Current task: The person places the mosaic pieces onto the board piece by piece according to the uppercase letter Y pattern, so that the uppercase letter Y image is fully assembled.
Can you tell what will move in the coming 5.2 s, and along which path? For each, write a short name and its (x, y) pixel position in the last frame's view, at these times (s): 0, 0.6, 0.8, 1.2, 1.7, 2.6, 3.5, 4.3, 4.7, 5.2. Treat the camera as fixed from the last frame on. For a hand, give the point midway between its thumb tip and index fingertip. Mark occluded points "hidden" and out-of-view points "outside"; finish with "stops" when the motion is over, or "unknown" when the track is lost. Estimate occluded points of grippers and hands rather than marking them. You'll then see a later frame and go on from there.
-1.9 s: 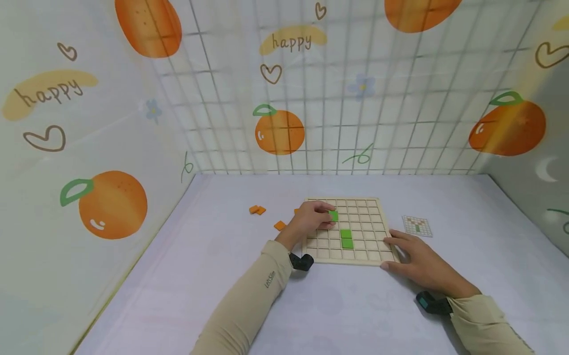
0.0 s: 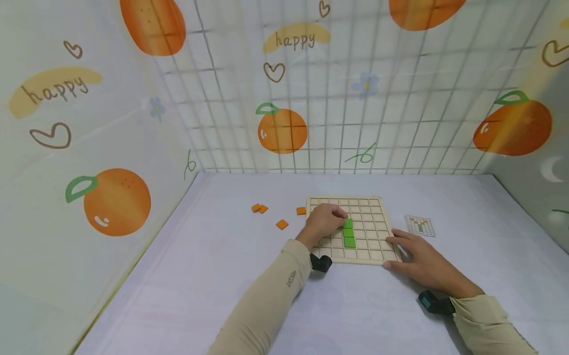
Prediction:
left hand: (344, 220) (344, 220) (345, 220) (345, 217) (342, 213) (288, 210) (277, 221) (281, 224) stops

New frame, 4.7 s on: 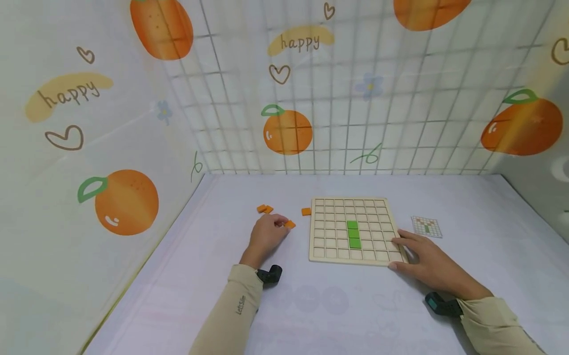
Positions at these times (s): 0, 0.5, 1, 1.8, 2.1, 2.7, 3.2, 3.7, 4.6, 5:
orange square tile: (290, 225) (290, 225) (291, 225) (290, 221) (295, 221) (310, 213) (324, 211) (330, 212) (331, 213) (338, 213)
left hand: (286, 226) (285, 227) (287, 224) (288, 219) (292, 217) (308, 210) (324, 211) (328, 211) (329, 211) (335, 211)

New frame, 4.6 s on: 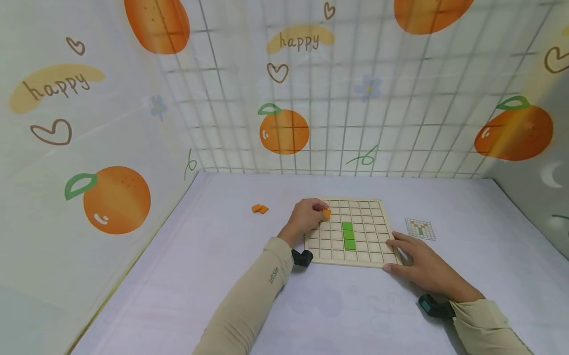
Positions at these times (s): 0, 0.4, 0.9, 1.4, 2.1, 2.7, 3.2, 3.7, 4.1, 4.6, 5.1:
left hand: (325, 212) (330, 212) (333, 214) (333, 213) (328, 203) (298, 199) (291, 204) (296, 211) stops

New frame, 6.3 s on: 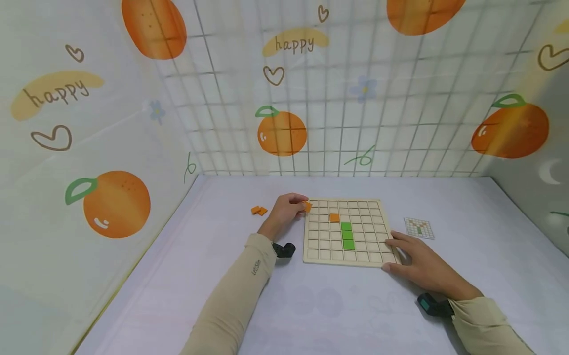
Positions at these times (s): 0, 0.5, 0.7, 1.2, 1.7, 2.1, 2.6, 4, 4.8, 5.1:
orange square tile: (307, 207) (309, 207) (311, 207) (314, 203) (319, 205) (321, 207) stops
left hand: (304, 202) (307, 203) (308, 203) (312, 202) (318, 205) (318, 206) (320, 207) (319, 207) (291, 203) (278, 203)

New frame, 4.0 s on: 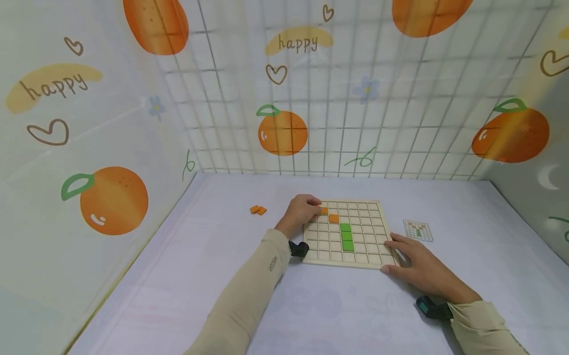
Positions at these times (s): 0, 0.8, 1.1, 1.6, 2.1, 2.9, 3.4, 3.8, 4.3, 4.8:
orange square tile: (254, 208) (254, 208) (254, 208) (254, 208) (254, 208) (257, 209) (256, 208) (255, 209) (259, 207) (273, 207)
left hand: (319, 207) (291, 203) (278, 203) (261, 201) (249, 202) (253, 209) (254, 211) (252, 211) (256, 206) (270, 204)

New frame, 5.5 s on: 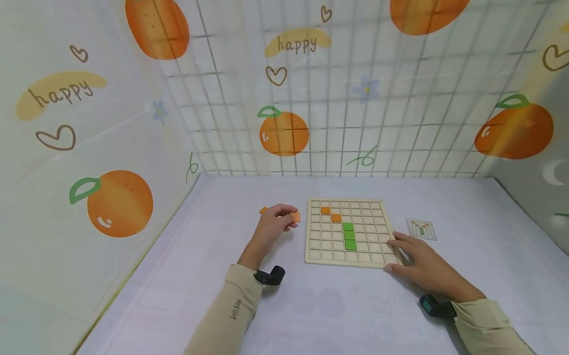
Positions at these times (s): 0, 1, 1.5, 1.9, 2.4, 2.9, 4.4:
orange square tile: (295, 217) (313, 226) (324, 222) (331, 217) (336, 217) (338, 214) (353, 214)
left hand: (293, 214) (313, 223) (322, 218) (328, 215) (334, 214) (336, 211) (350, 210)

